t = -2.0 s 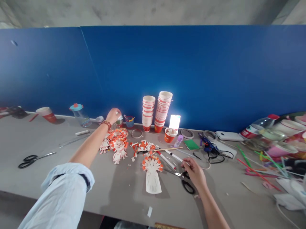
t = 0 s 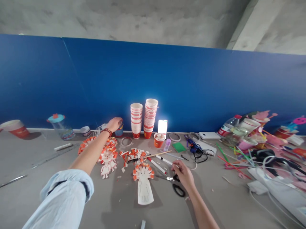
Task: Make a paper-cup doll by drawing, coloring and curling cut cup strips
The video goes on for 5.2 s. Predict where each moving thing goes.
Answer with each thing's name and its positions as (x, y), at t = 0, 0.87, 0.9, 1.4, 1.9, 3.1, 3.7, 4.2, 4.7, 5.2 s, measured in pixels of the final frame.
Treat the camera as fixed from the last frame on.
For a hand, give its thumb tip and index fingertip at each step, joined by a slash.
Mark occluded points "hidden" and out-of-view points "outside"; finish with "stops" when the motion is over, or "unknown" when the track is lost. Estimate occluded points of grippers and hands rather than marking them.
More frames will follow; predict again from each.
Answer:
white marker with black cap: (165, 160) (165, 160) (165, 160) (165, 160) (165, 160) (159, 170) (167, 168) (167, 164) (160, 161) (163, 168)
white marker with red end: (157, 166) (157, 166) (157, 166) (157, 166) (157, 166) (157, 166) (157, 166) (157, 166) (157, 165) (163, 174)
red marker cap: (150, 159) (150, 159) (150, 159) (150, 159) (150, 159) (150, 159) (150, 159) (150, 159) (150, 159) (148, 171)
left hand: (120, 122)/(123, 122) (121, 123)/(124, 122) (121, 123)/(124, 122) (121, 123)/(123, 122) (123, 124)/(125, 124) (147, 173)/(148, 171) (137, 165)/(139, 165) (131, 160)/(131, 159) (128, 157)/(130, 156) (150, 178)/(150, 169)
right hand: (173, 165)/(173, 165) (173, 165)/(173, 165) (173, 165)/(173, 165) (173, 165)/(173, 165) (173, 164)/(173, 165) (164, 169)/(163, 171) (164, 165)/(161, 166) (165, 170)/(163, 160) (162, 170)/(161, 169) (170, 178)/(169, 174)

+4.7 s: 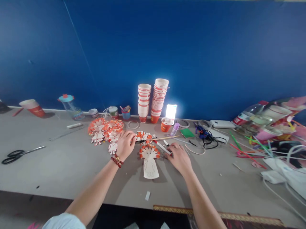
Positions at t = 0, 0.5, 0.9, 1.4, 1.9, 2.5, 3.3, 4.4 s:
white marker with red end: (163, 148) (170, 153) (174, 163) (196, 166) (196, 171) (178, 161) (163, 155) (161, 157)
red marker cap: (155, 141) (154, 150) (156, 166) (147, 167) (139, 168) (146, 176) (148, 179) hidden
left hand: (134, 137)/(136, 136) (156, 156)/(157, 148) (161, 170)/(156, 167) (146, 181)/(135, 197) (142, 169)/(143, 171) (148, 177)/(152, 171) (150, 179)/(150, 176) (147, 173)/(149, 170)
right hand: (168, 152)/(167, 151) (178, 157)/(176, 154) (162, 156)/(165, 164) (187, 161)/(190, 172) (193, 162)/(191, 168) (169, 159)/(169, 159) (154, 153)/(154, 153) (154, 155)/(153, 157)

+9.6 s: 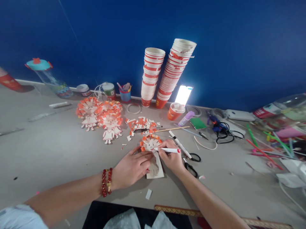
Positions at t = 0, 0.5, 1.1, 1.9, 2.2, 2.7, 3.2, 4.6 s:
white marker with red end: (169, 150) (167, 150) (171, 149) (170, 149) (170, 149) (169, 149) (170, 149) (162, 152)

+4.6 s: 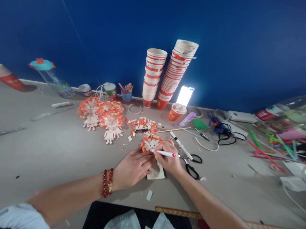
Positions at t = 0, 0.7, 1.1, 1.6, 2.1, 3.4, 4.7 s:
white marker with red end: (164, 153) (166, 153) (166, 153) (179, 151) (178, 174) (177, 160) (167, 161)
left hand: (151, 172)/(155, 164) (151, 172)/(155, 165) (151, 171)/(155, 165) (150, 172)/(153, 169) (146, 184)/(152, 176) (154, 189)/(156, 172) (154, 189)/(157, 172)
right hand: (158, 150)/(158, 153) (159, 150)/(159, 153) (159, 150)/(159, 153) (170, 146)/(169, 147) (168, 167)/(163, 161) (167, 155)/(167, 159) (159, 159)/(160, 162)

